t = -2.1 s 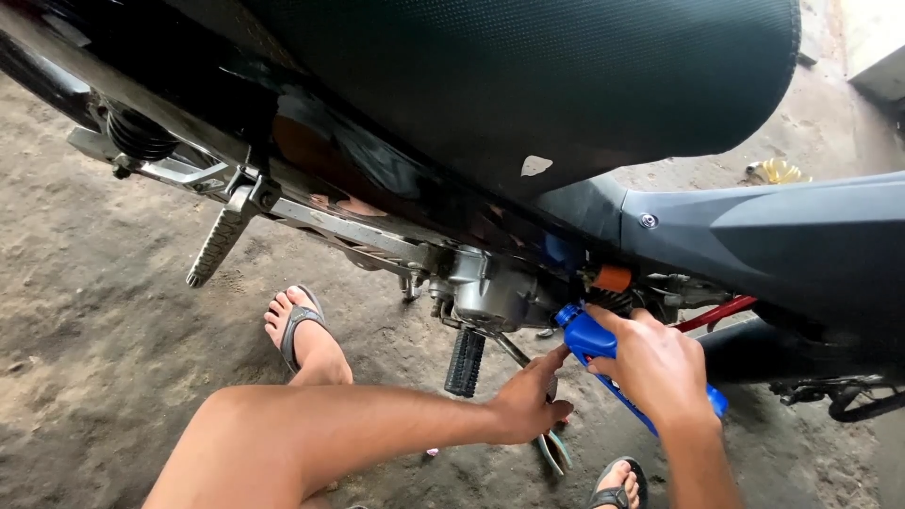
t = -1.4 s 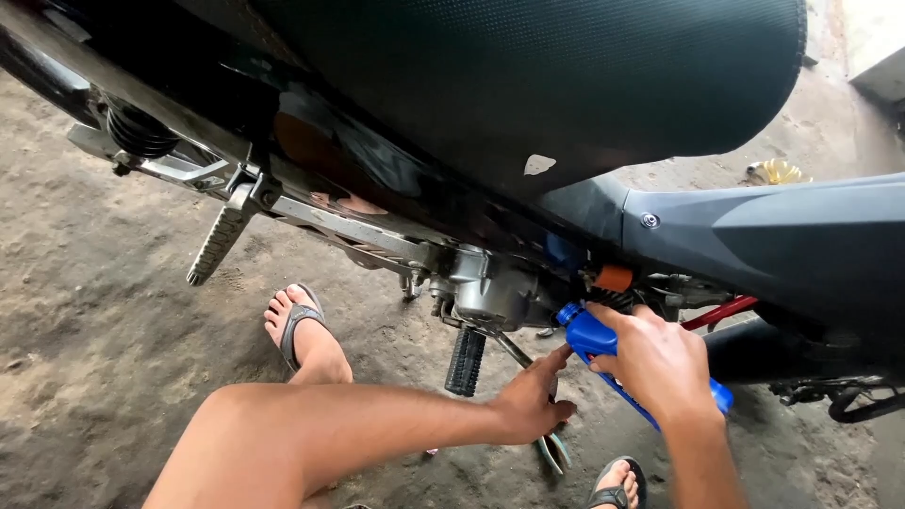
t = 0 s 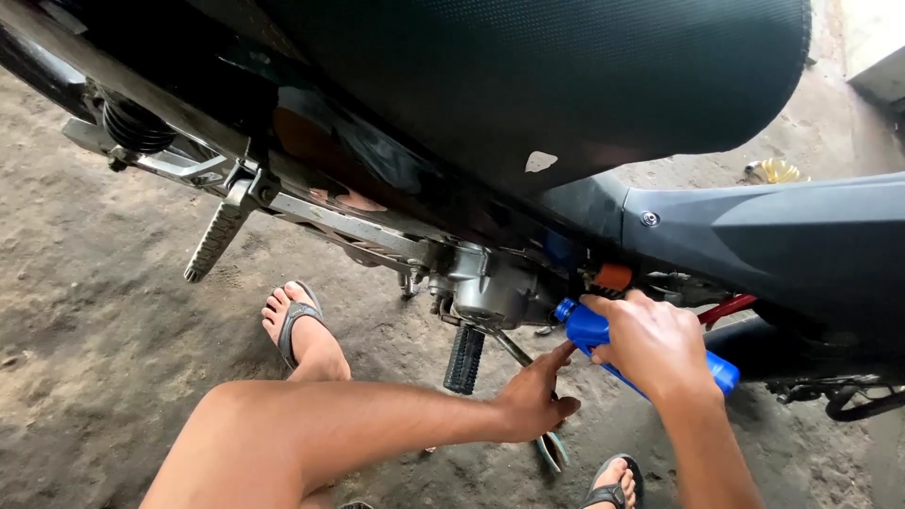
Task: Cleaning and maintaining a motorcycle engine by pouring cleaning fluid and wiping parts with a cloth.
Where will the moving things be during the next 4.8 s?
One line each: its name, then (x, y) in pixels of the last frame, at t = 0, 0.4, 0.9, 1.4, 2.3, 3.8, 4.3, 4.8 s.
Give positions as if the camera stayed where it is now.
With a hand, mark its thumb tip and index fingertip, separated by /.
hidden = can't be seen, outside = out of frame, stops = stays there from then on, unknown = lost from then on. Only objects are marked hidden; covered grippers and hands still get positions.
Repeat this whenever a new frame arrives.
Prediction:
blue plastic bottle: (632, 351) (634, 347) (638, 344) (641, 340) (641, 334) stops
left hand: (568, 407)/(570, 339) (568, 405)/(571, 339) (571, 407)/(573, 340) (574, 406)/(577, 340) (572, 403)/(577, 337) (567, 416)/(589, 381) (562, 420)/(586, 395) (560, 420)/(584, 396)
right hand: (602, 358)/(590, 300) (604, 355)/(590, 296) (608, 352)/(590, 295) (605, 340)/(593, 307) (599, 316)/(594, 312) stops

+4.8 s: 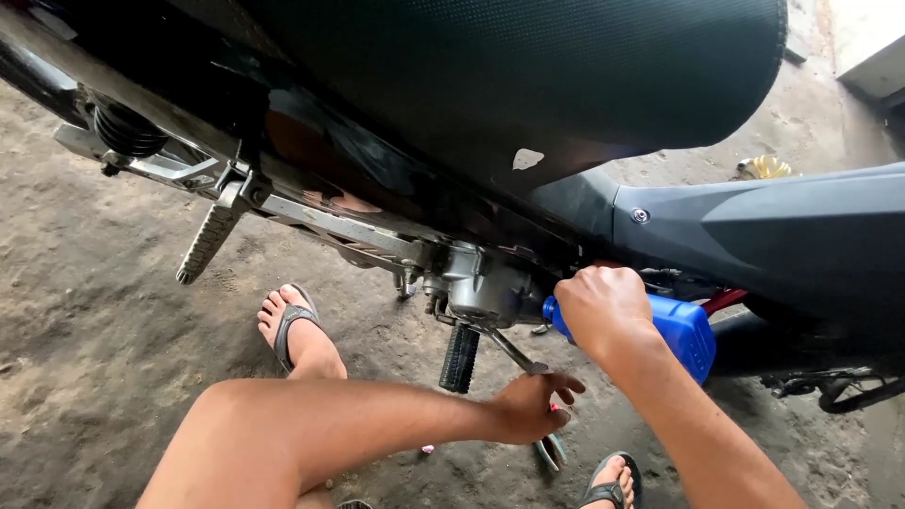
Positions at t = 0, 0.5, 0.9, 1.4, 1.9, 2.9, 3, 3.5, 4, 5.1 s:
blue plastic bottle: (636, 327) (637, 328) (638, 328) (637, 328) (638, 327) (636, 329) (637, 329) (629, 347) (589, 430) (571, 474)
left hand: (554, 418)/(577, 394) (553, 414)/(576, 392) (552, 412)/(574, 388) (551, 411)/(573, 388) (552, 411)/(573, 388) (549, 410)/(573, 388) (550, 411)/(573, 388) (543, 381)/(560, 375) (571, 366)/(576, 351) (601, 415)/(615, 427)
right hand: (587, 308)/(591, 312) (588, 308)/(592, 313) (588, 308)/(591, 313) (587, 308)/(591, 312) (587, 308)/(591, 313) (586, 307)/(589, 312) (586, 307)/(590, 312) (593, 357)/(593, 311) (573, 442)/(608, 384) (548, 469)/(560, 417)

